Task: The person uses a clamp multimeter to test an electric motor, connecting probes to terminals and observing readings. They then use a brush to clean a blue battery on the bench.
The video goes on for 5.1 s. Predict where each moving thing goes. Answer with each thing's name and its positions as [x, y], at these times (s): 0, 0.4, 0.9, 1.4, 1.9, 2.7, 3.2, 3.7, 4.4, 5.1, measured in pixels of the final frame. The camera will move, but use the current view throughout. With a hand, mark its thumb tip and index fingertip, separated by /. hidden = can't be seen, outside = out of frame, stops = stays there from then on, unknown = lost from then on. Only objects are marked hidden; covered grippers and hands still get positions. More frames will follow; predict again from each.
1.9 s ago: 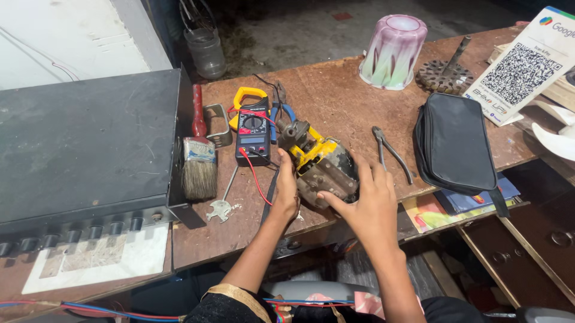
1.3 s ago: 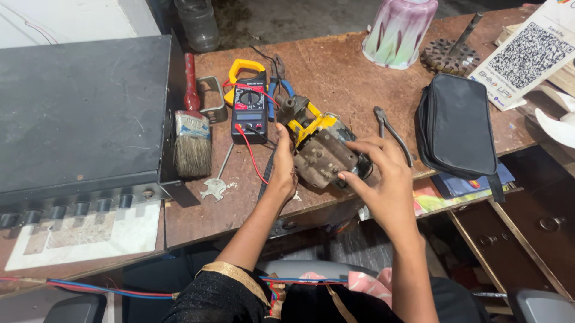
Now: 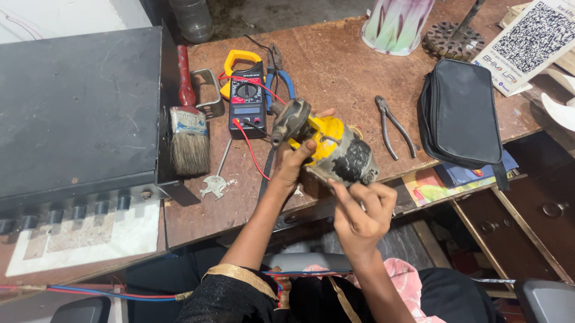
yellow and black electric motor: [327, 148] [326, 159] [327, 162] [319, 163] [316, 159] [328, 150] [297, 162] [280, 169] [306, 171] [309, 158]
left hand: [314, 142]/[314, 110] [314, 149]/[319, 120] [312, 147]/[322, 121] [296, 138]/[314, 120] [292, 131]/[304, 121] [288, 129]/[307, 122] [238, 137]/[287, 123] [218, 141]/[276, 123] [259, 125]/[308, 131] [267, 130]/[319, 128]
right hand: [339, 196]/[335, 181] [334, 212]/[327, 198] [329, 217]/[322, 202] [339, 218]/[375, 207] [326, 203]/[367, 173] [352, 187]/[372, 169] [307, 222]/[344, 181] [299, 222]/[341, 188] [309, 224]/[340, 201] [317, 194]/[347, 176]

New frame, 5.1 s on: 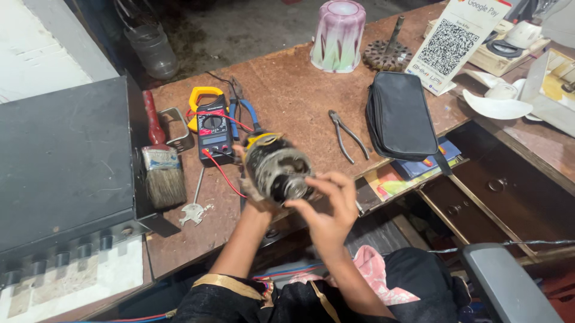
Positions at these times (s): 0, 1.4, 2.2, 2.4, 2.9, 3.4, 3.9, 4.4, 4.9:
yellow and black electric motor: [277, 169] [328, 169] [328, 178] [327, 180] [332, 180] [331, 179] [331, 179] [332, 179] [332, 154]
left hand: [235, 149]/[283, 141] [285, 153]/[331, 147] [295, 146]/[340, 150] [296, 147]/[342, 153] [302, 147]/[344, 154] [305, 145]/[345, 151] [305, 144]/[346, 150] [303, 146]/[344, 153] [292, 130]/[332, 139]
right hand: [287, 200]/[310, 180] [341, 188]/[383, 169] [326, 205]/[358, 182] [325, 209]/[358, 186] [321, 215]/[361, 186] [320, 212]/[356, 183] [322, 212]/[357, 182] [322, 212]/[357, 183] [342, 183]/[368, 150]

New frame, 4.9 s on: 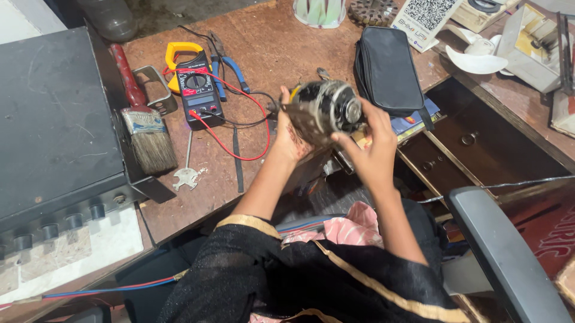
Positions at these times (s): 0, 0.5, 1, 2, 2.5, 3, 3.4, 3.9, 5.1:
yellow and black electric motor: [322, 109] [311, 100] [300, 110] [288, 111] [305, 90] [306, 90] [315, 86] [299, 83] [296, 89]
clamp multimeter with yellow jaws: [196, 84] [196, 84] [196, 84] [196, 84] [202, 77] [197, 75] [192, 75] [191, 77] [215, 89]
red test probe with lead: [200, 73] [200, 73] [200, 73] [200, 73] [200, 73] [203, 68] [204, 73] [226, 98] [207, 82]
left hand: [279, 87]/[319, 95] [286, 72]/[315, 83] [288, 91]/[291, 105] [276, 98]/[282, 115] [258, 103]/[240, 83] [224, 68]/[232, 68] [209, 80]/[216, 79] [232, 106]/[233, 97] [191, 147]/[189, 120]
right hand: [334, 136]/[359, 101] [344, 111]/[346, 94] [329, 135]/[332, 116] [296, 145]/[305, 81] [304, 117]/[335, 64] [306, 118]/[336, 67] [311, 105]/[346, 66] [293, 100]/[324, 62] [206, 117]/[233, 81]

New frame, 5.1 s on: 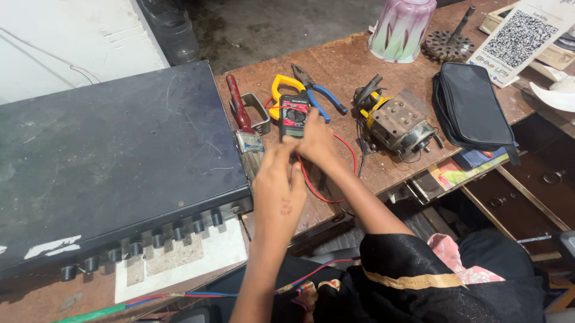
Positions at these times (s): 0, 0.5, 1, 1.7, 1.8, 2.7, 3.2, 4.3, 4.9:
clamp multimeter with yellow jaws: [294, 114] [292, 120] [289, 119] [260, 118] [259, 117] [259, 116] [263, 117] [267, 118] [268, 119]
red test probe with lead: [289, 108] [287, 93] [299, 125] [336, 111] stops
left hand: [294, 169]/[295, 144] [301, 144]/[282, 121] [290, 149]/[268, 115] [264, 143]/[247, 120] [263, 143]/[248, 120] [273, 149]/[242, 118] [272, 149]/[247, 118] stops
right hand: [285, 140]/[312, 108] [302, 176]/[320, 129] [332, 133]/[325, 122] [335, 140]/[340, 123] [309, 141]/[310, 134] [263, 126]/[275, 127] [269, 135]/[275, 117] [275, 134]/[287, 140] [268, 129]/[280, 144]

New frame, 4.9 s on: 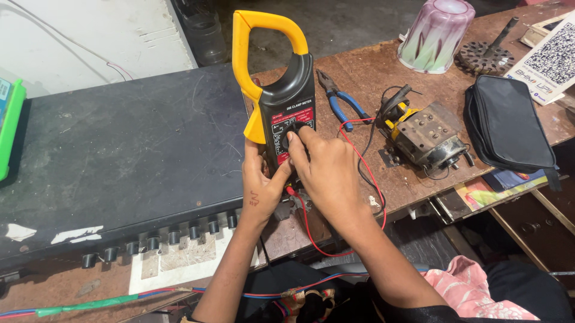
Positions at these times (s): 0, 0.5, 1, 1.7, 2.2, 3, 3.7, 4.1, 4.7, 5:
clamp multimeter with yellow jaws: [289, 124] [285, 122] [285, 122] [281, 122] [284, 121] [283, 122] [275, 121] [266, 120] [307, 122] [325, 136]
red test probe with lead: [359, 120] [359, 120] [359, 120] [359, 120] [359, 120] [359, 120] [359, 120] [359, 120] [352, 115] [455, 119]
black test probe with lead: [371, 134] [371, 134] [371, 134] [371, 134] [371, 134] [371, 134] [371, 134] [371, 134] [372, 104] [511, 115]
left hand: [292, 159]/[268, 123] [291, 156]/[268, 124] [293, 157]/[267, 124] [291, 153]/[265, 123] [292, 155]/[266, 124] [291, 154]/[265, 122] [283, 149]/[254, 117] [276, 146]/[247, 117] [307, 150]/[281, 114] [325, 161]/[304, 130]
right hand: [290, 133]/[301, 149] [288, 132]/[298, 151] [289, 131]/[298, 135] [286, 131]/[295, 139] [290, 132]/[296, 143] [316, 130]/[314, 141] [361, 157]/[362, 160] [356, 148]/[375, 131] [339, 151]/[350, 117] [420, 127]/[450, 90]

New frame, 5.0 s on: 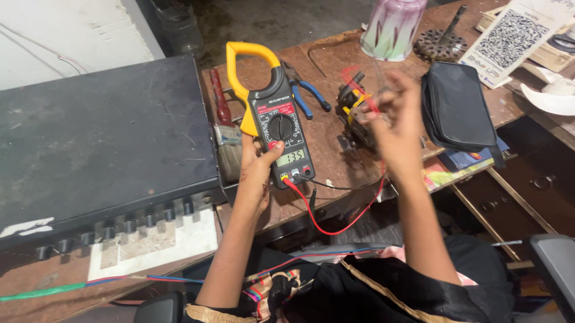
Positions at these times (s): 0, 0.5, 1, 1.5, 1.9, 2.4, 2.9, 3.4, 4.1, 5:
clamp multimeter with yellow jaws: [278, 122] [298, 146] [295, 153] stops
red test probe with lead: [367, 97] [505, 142] [444, 169] [378, 188] [381, 162] [377, 182] [358, 188] [357, 187] [362, 201] [358, 213]
black test probe with lead: [377, 85] [550, 160] [497, 173] [417, 195] [392, 176] [430, 160] [470, 196] [390, 192] [386, 209] [384, 218]
left hand: [282, 147]/[262, 118] [299, 163]/[285, 141] [300, 168]/[272, 152] [352, 189]/[351, 185] [377, 169]/[387, 157] [371, 168]/[377, 168] [352, 169]/[360, 166] [359, 181]/[367, 174] [371, 201]/[372, 197] [373, 208]/[375, 206]
right hand: [367, 111]/[389, 75] [484, 186]/[526, 147] [441, 206]/[466, 168] [386, 226]/[393, 196] [375, 233]/[365, 214] [474, 148]/[434, 125] [488, 159]/[462, 138] [390, 196]/[380, 185] [382, 216]/[378, 208] [382, 222]/[380, 214]

